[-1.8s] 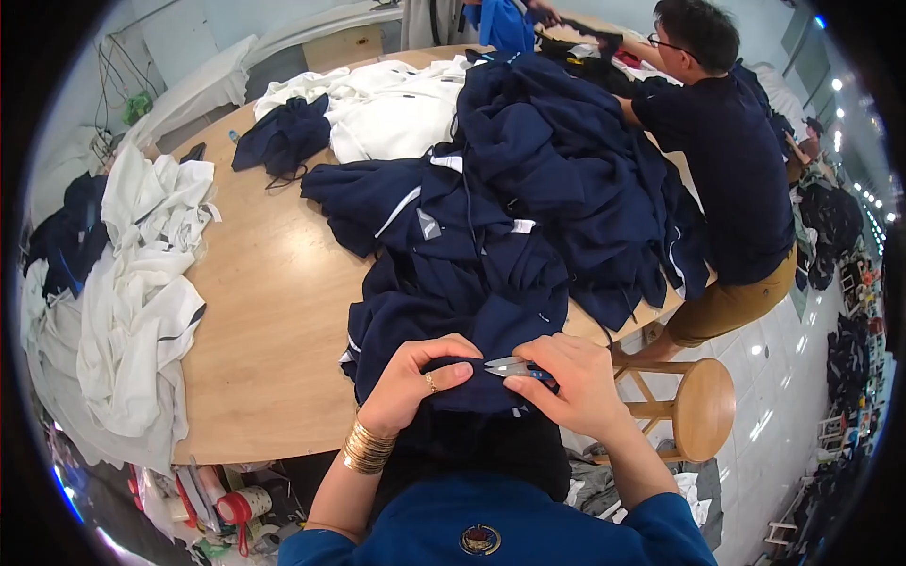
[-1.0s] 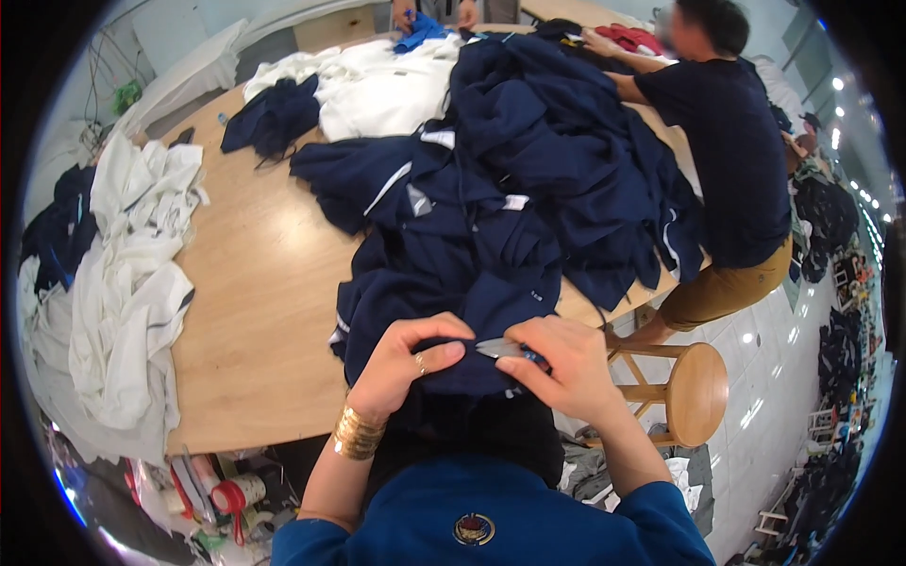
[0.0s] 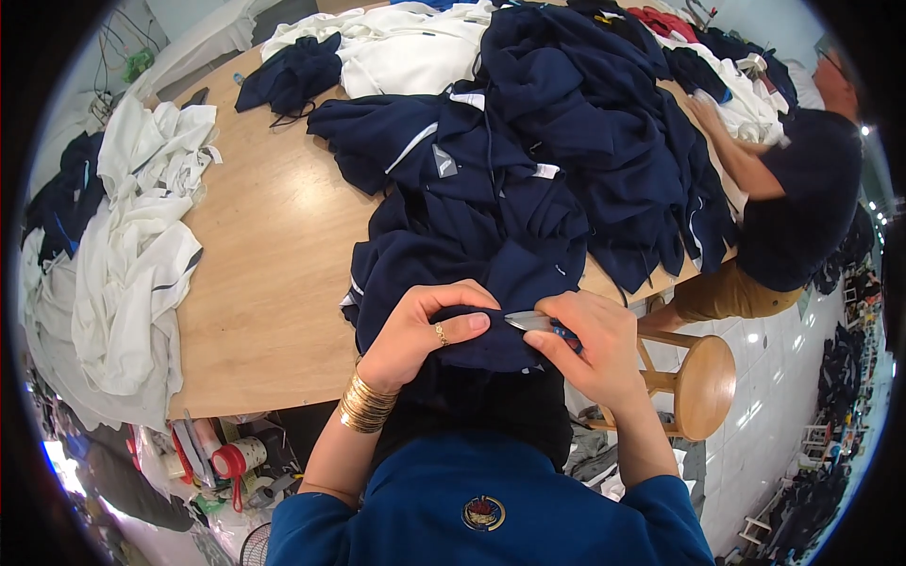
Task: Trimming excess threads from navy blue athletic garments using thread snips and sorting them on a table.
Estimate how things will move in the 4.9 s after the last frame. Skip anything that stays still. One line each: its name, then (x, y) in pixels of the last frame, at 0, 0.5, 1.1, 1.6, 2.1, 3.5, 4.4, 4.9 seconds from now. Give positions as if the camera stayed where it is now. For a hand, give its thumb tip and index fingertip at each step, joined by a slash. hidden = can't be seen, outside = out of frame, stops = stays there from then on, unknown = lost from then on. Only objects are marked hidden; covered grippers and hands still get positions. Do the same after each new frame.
blue-handled thread snips: (539, 323) (545, 327) (544, 321) (586, 304) (576, 302) (550, 321) (541, 319) (570, 303)
navy athletic shorts with white trim: (453, 297) (452, 295) (454, 286) (468, 296) (460, 296) (463, 297) (460, 298) (473, 312)
left hand: (485, 326)/(493, 316) (491, 327)/(499, 318) (496, 327)/(498, 324) (501, 340)/(501, 318) (490, 315)/(495, 309) (493, 323)/(493, 319) (494, 321)/(494, 317) (487, 311)/(484, 308)
right hand: (532, 336)/(548, 315) (535, 342)/(555, 315) (532, 331)/(551, 310) (542, 311)/(559, 303) (551, 313)/(566, 291) (541, 334)/(556, 306) (536, 332)/(552, 306) (546, 320)/(563, 288)

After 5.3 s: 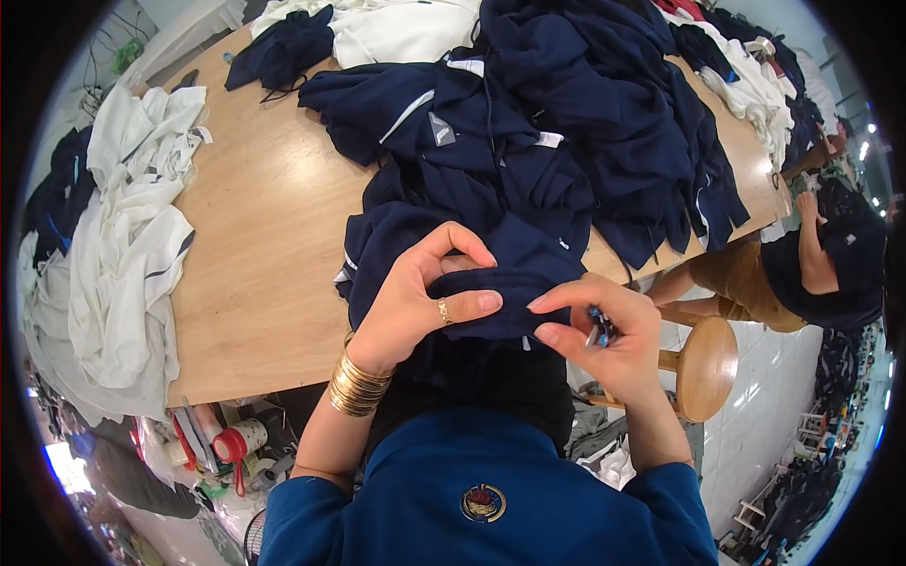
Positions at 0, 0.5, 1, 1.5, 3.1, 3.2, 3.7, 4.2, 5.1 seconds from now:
blue-handled thread snips: (599, 327) (560, 304) (549, 316) (551, 316) (557, 312) (557, 313) (552, 319) (533, 307) (574, 274)
left hand: (498, 307)/(486, 263) (494, 298)/(483, 250) (496, 303)/(483, 255) (499, 301)/(488, 255) (499, 310)/(498, 238) (500, 311)/(498, 238) (502, 308)/(499, 236) (486, 338)/(485, 260) (512, 326)/(519, 276)
right hand: (536, 335)/(544, 308) (544, 326)/(563, 296) (541, 334)/(560, 304) (546, 330)/(564, 305) (545, 328)/(558, 307) (548, 329)/(560, 307) (552, 334)/(566, 306) (510, 342)/(514, 291) (522, 284)/(533, 270)

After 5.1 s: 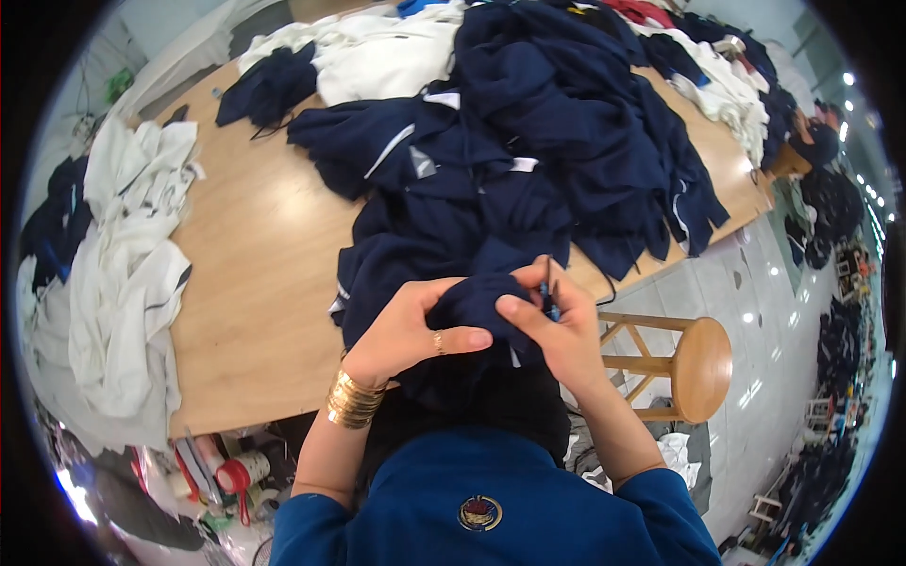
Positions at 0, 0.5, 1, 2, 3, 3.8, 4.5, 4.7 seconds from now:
blue-handled thread snips: (548, 290) (539, 302) (566, 300) (533, 341) (539, 343) (539, 339) (527, 341) (528, 342)
left hand: (492, 343)/(497, 297) (494, 345)/(505, 296) (491, 344)/(491, 316) (499, 360)/(495, 320) (482, 366)/(491, 329) (485, 370)/(491, 331) stops
right hand: (499, 304)/(510, 290) (502, 298)/(503, 290) (540, 321)/(556, 287) (527, 354)/(549, 329) (533, 360)/(550, 339) (529, 352)/(547, 332) stops

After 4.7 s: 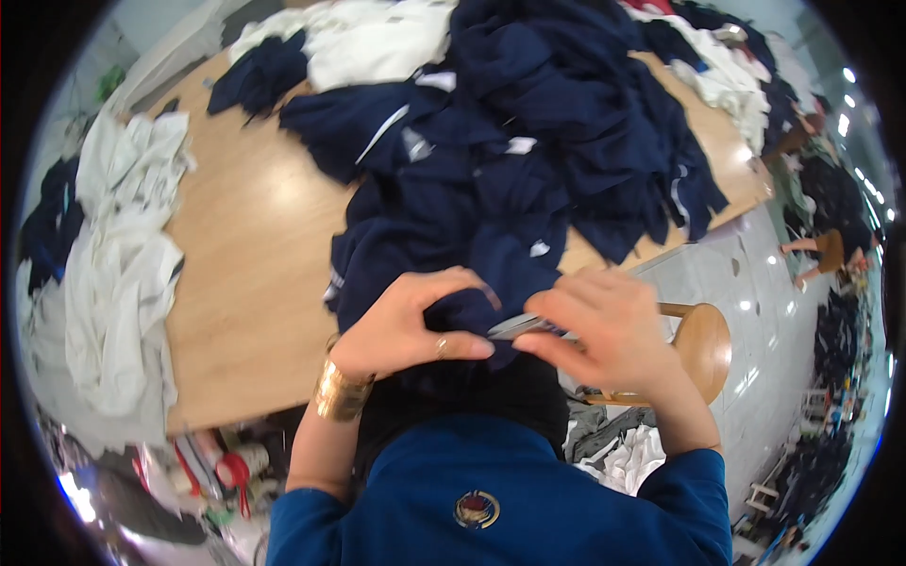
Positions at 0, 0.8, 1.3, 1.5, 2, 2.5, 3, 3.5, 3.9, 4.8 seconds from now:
blue-handled thread snips: (524, 327) (491, 271) (607, 210) (604, 240) (620, 264) (573, 266) (574, 289) (604, 282) (621, 259) (632, 223)
navy athletic shorts with white trim: (453, 300) (429, 307) (440, 280) (409, 296) (410, 300) (447, 319) (425, 310) (425, 309) (448, 327) (468, 328)
left hand: (486, 354)/(485, 312) (293, 245)/(301, 210) (268, 218)/(286, 189) (264, 238)/(278, 224) (267, 257)/(277, 248) (430, 281)/(429, 207) (396, 205)/(382, 189) (366, 199)/(358, 197) (430, 269)/(443, 247) (465, 343)/(457, 318)
right hand: (523, 338)/(545, 320) (482, 312)/(483, 270) (574, 267)/(565, 219) (562, 301)/(568, 234) (571, 323)/(582, 247) (527, 298)/(547, 269) (549, 371)/(543, 298) (562, 352)/(562, 314) (572, 315)/(577, 283) (583, 260)/(590, 239)

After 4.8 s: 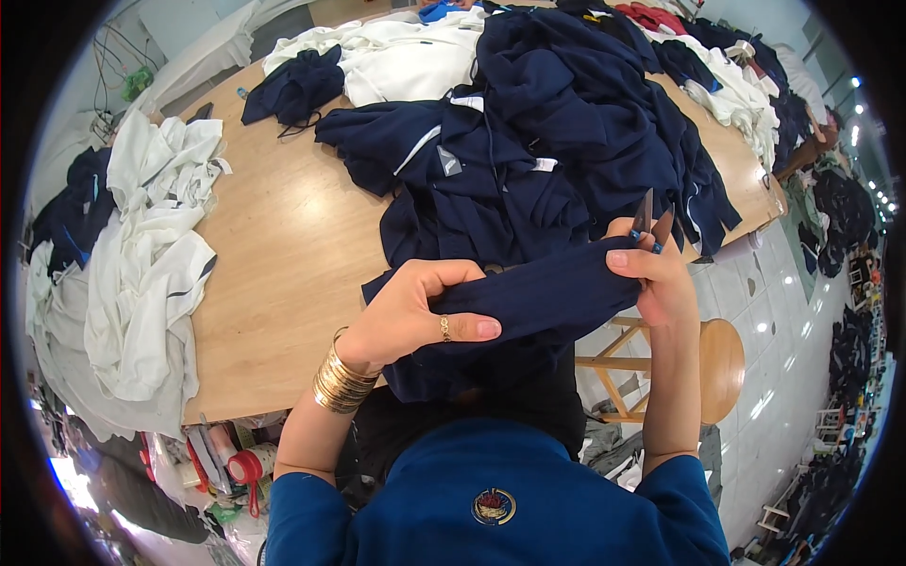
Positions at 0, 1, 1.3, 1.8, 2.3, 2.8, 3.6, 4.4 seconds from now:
blue-handled thread snips: (650, 228) (609, 268) (551, 233) (503, 301) (639, 248) (649, 253) (566, 204) (478, 249)
navy athletic shorts with white trim: (503, 318) (433, 293) (414, 291) (387, 300) (436, 310) (438, 314) (406, 296) (364, 314)
left hand: (500, 330)/(492, 310) (274, 210)/(296, 190) (268, 232)/(290, 203) (237, 242)/(253, 213) (225, 267)/(238, 252) (222, 286)/(236, 264) (178, 276)/(178, 252) (309, 305)/(310, 277)
right hand: (607, 260)/(613, 243) (567, 315)/(580, 299) (504, 245)/(521, 234) (492, 309)/(494, 277) (616, 243)/(602, 246) (618, 249)/(610, 245) (518, 239)/(502, 214) (484, 269)/(490, 237)

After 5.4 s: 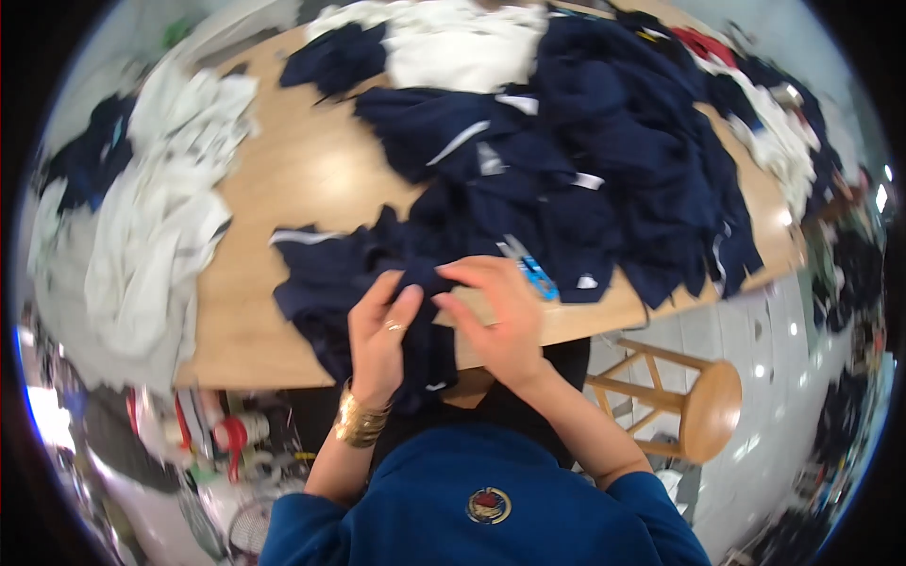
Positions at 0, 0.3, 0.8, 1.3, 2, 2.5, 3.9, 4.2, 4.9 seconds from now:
navy athletic shorts with white trim: (361, 297) (348, 314) (372, 303) (389, 290) (412, 273) (407, 276) (381, 296) stops
white ribbon strip: (245, 135) (245, 135) (245, 135) (245, 135) (245, 135) (245, 135) (245, 135) (246, 135) (265, 200)
left hand: (415, 289)/(425, 275) (382, 304)/(392, 290) (341, 338)/(328, 318) (327, 373)/(325, 361) (333, 388)/(326, 382) (315, 372)/(306, 366) (271, 182)/(268, 175) (261, 147)/(253, 148) (267, 246)/(265, 249)
right hand: (445, 299)/(451, 271) (409, 309)/(409, 282) (363, 284)/(360, 275) unknown

